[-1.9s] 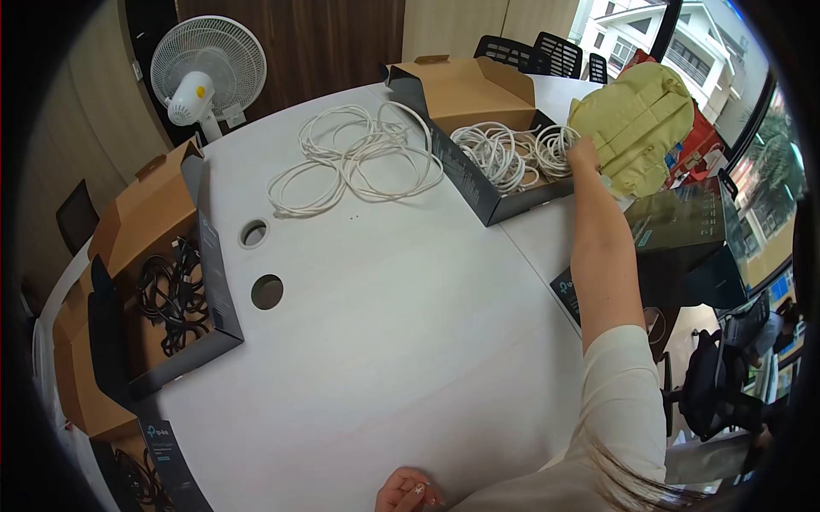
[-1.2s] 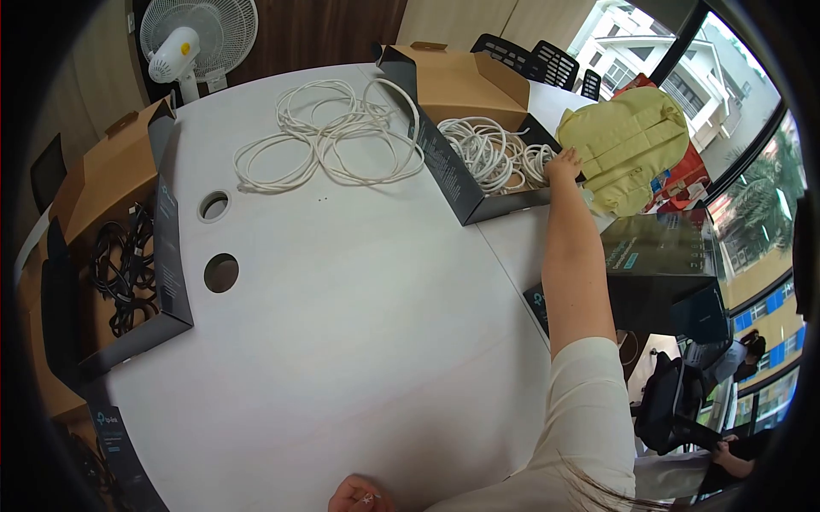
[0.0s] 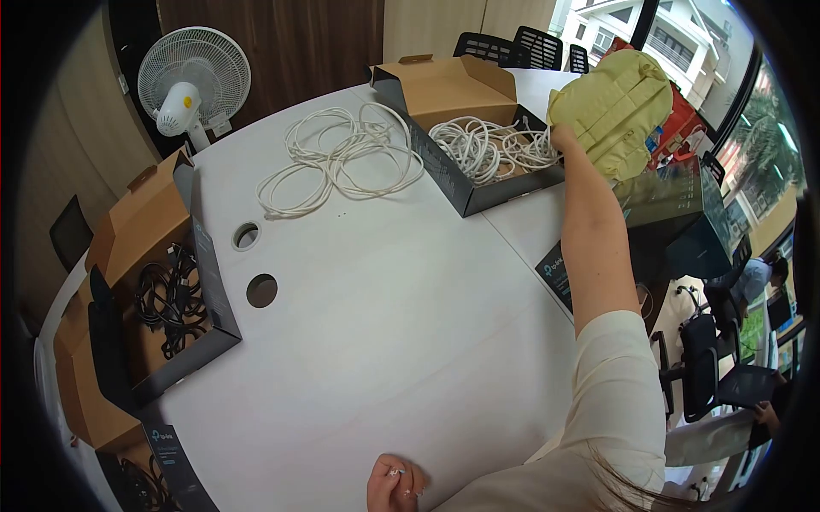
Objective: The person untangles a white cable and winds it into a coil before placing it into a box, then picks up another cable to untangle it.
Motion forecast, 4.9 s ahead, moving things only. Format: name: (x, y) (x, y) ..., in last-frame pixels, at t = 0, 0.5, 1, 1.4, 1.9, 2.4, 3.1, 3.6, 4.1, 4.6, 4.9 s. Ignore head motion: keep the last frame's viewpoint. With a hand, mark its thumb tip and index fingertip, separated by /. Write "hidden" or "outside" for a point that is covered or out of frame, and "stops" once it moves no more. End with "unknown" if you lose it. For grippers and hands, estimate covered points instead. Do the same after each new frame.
long white network cable: (377, 159) (377, 159) (377, 159) (377, 159) (377, 159) (377, 162) (405, 273) (472, 398) (414, 363) (401, 326) (414, 350)
left hand: (397, 468)/(407, 474) (390, 465)/(399, 473) (385, 465)/(396, 473) (386, 467)/(396, 476) (388, 477)/(394, 471) (387, 476)/(392, 477) (359, 479)/(388, 458) (300, 504)/(320, 485) outside (368, 414)/(372, 391) (280, 453)/(255, 362)
right hand: (550, 132)/(553, 130) (512, 136)/(529, 128) (515, 129)/(530, 131) (530, 102)/(551, 103) (418, 83)/(424, 61) (349, 222)/(353, 193) (409, 314)/(396, 304) (508, 511)/(487, 511) (418, 416)/(417, 404) (400, 424)/(401, 410) (412, 422)/(388, 417)

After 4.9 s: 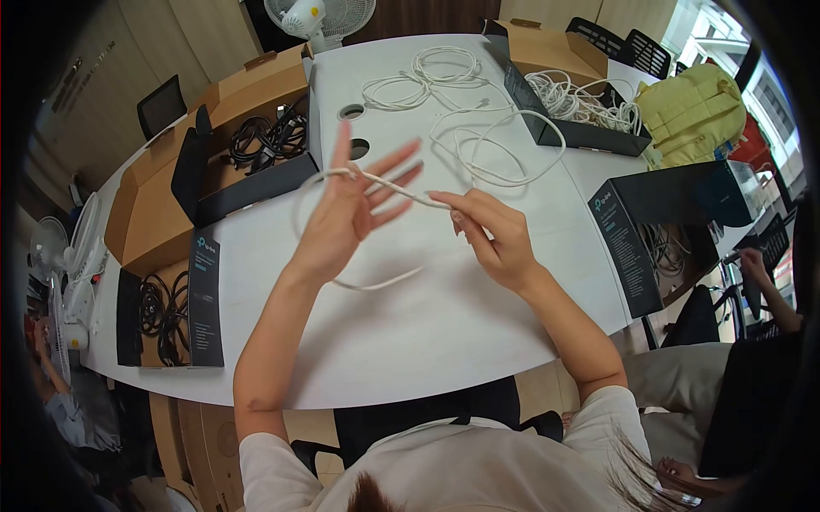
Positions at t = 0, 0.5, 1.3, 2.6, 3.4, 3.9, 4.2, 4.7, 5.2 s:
long white network cable: (474, 164) (448, 172) (473, 176) (434, 137) (335, 146) (383, 263) (427, 211) (333, 94) (307, 243)
left hand: (354, 162)/(361, 124) (333, 151)/(370, 153) (432, 237)/(442, 226) (406, 237)/(440, 207) (52, 238)/(48, 208) (237, 305)/(270, 329) (431, 300)/(434, 310) (253, 133)/(244, 101) (84, 202)/(113, 122)
right hand: (455, 222)/(439, 195) (468, 199)/(452, 194) (459, 206)/(465, 213) (452, 134)/(456, 133) (484, 147)/(484, 131) (501, 102)/(499, 113) (537, 58)/(524, 67) (561, 41)/(533, 47) (462, 72)/(419, 96)

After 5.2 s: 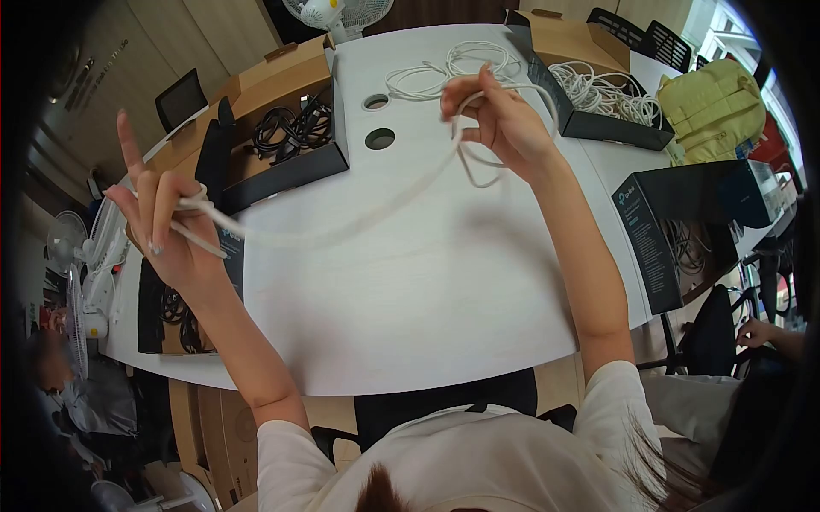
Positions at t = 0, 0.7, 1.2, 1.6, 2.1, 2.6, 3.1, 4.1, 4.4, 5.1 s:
long white network cable: (340, 233) (461, 285) (427, 213) (362, 113) (354, 154) (381, 298) (361, 143) (316, 203) (307, 173) (247, 185)
left hand: (106, 196)/(135, 116) (437, 305)/(433, 315) (382, 255)/(379, 233) (339, 172)/(281, 150) (189, 178)/(215, 148) (392, 360)/(437, 336) (340, 158)/(358, 162) (170, 117)/(206, 70) (177, 120)/(193, 81) (151, 154)/(155, 110)
right hand: (490, 64)/(447, 88) (651, 74)/(654, 77) (684, 76)/(689, 76) (635, 59)/(635, 64) (553, 141)/(548, 147) (509, 122)/(522, 140) (521, 97)/(527, 120) (511, 142)/(469, 81) (534, 100)/(487, 93) (390, 225)/(378, 190)

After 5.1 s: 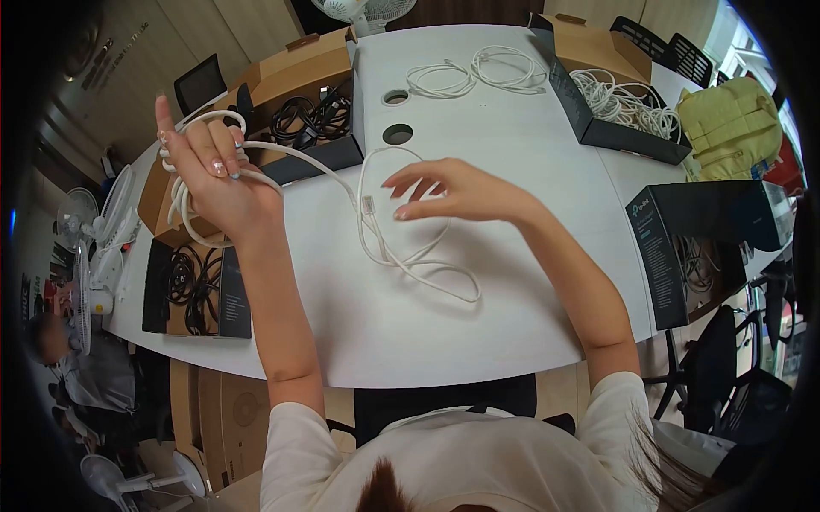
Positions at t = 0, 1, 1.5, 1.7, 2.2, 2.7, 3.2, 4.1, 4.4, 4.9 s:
long white network cable: (263, 173) (290, 129) (283, 173) (264, 163) (243, 140) (290, 150) (406, 172) (159, 142) (151, 165) (320, 128)
left hand: (168, 136)/(173, 93) (112, 200)/(110, 168) (102, 212)/(117, 233) (95, 222)/(115, 237) (164, 103)/(190, 40) (185, 98)/(209, 14) (439, 175)/(437, 155) (112, 164)/(121, 147) (118, 172)/(128, 145) (292, 93)/(298, 70)
right hand: (403, 221)/(393, 185) (595, 74)/(583, 74) (653, 93)/(643, 88) (666, 96)/(659, 88) (548, 69)/(516, 50) (431, 231)/(422, 236) (458, 128)/(456, 119) (511, 137)/(512, 135) (538, 105)/(539, 101) (524, 63)/(476, 94)

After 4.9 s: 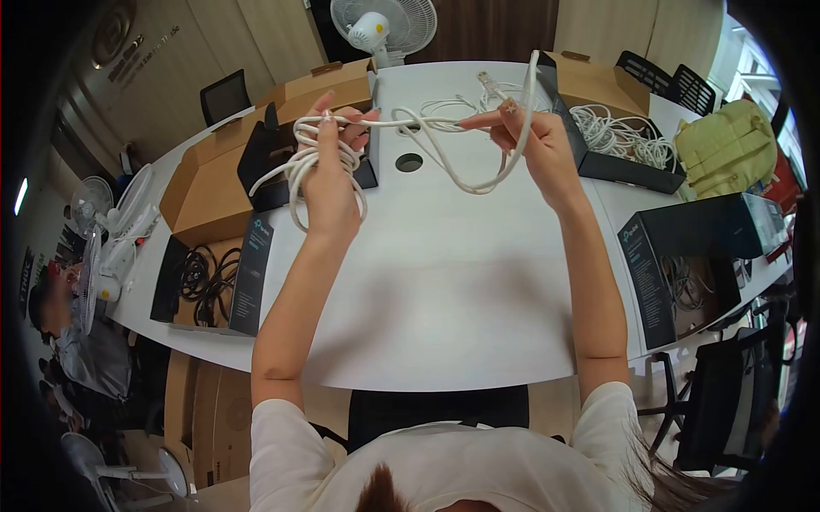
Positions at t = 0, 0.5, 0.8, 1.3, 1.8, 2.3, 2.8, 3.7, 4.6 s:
long white network cable: (346, 147) (367, 127) (387, 137) (398, 127) (443, 155) (445, 160) (398, 126) (187, 161) (228, 209)
left hand: (326, 118)/(330, 99) (342, 101)/(344, 95) (372, 97)/(373, 93) (396, 80)/(406, 77) (435, 135)/(440, 127) (424, 128)/(449, 120) (394, 101)/(403, 94) (141, 149)/(142, 151) (258, 201)/(248, 194)
right hand: (505, 102)/(470, 127) (574, 98)/(573, 150) (502, 126)/(537, 170) (495, 127)/(511, 158) (543, 107)/(553, 69) (459, 151)/(441, 109) (453, 169)/(444, 159) (643, 132)/(637, 139) (636, 97)/(632, 103)

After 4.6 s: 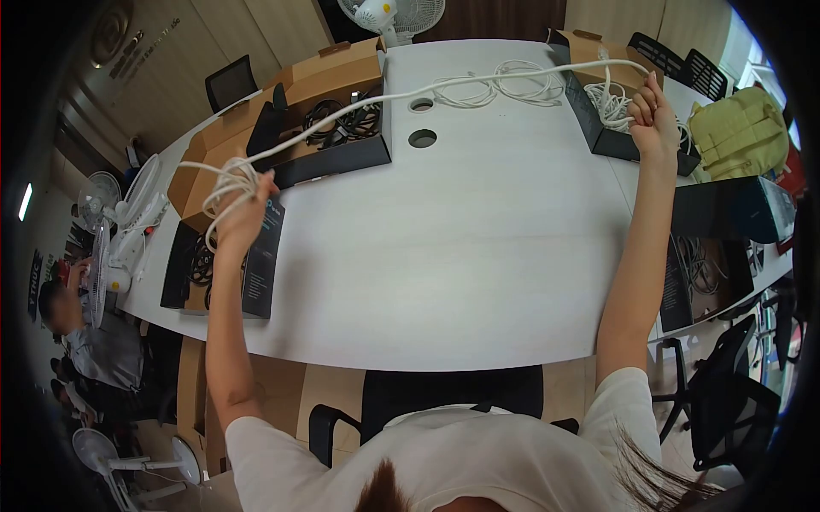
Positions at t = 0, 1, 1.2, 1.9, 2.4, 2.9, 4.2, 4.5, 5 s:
long white network cable: (237, 186) (412, 276) (373, 172) (374, 179) (391, 103) (315, 88) (535, 171) (530, 141) (495, 145)
left hand: (268, 179)/(258, 172) (440, 329)/(425, 305) (420, 178)/(406, 172) (392, 217)/(482, 176) (375, 51)/(407, 48) (278, 45)/(319, 14) (595, 194)/(601, 189) (540, 146)/(566, 183) (485, 165)/(486, 199)
right hand: (653, 73)/(648, 79) (610, 69)/(609, 77) (638, 60)/(634, 62) (503, 113)/(498, 109) (458, 147)/(437, 122) (440, 181)/(417, 179) (510, 96)/(453, 125) (547, 63)/(469, 108) (490, 133)/(482, 114)

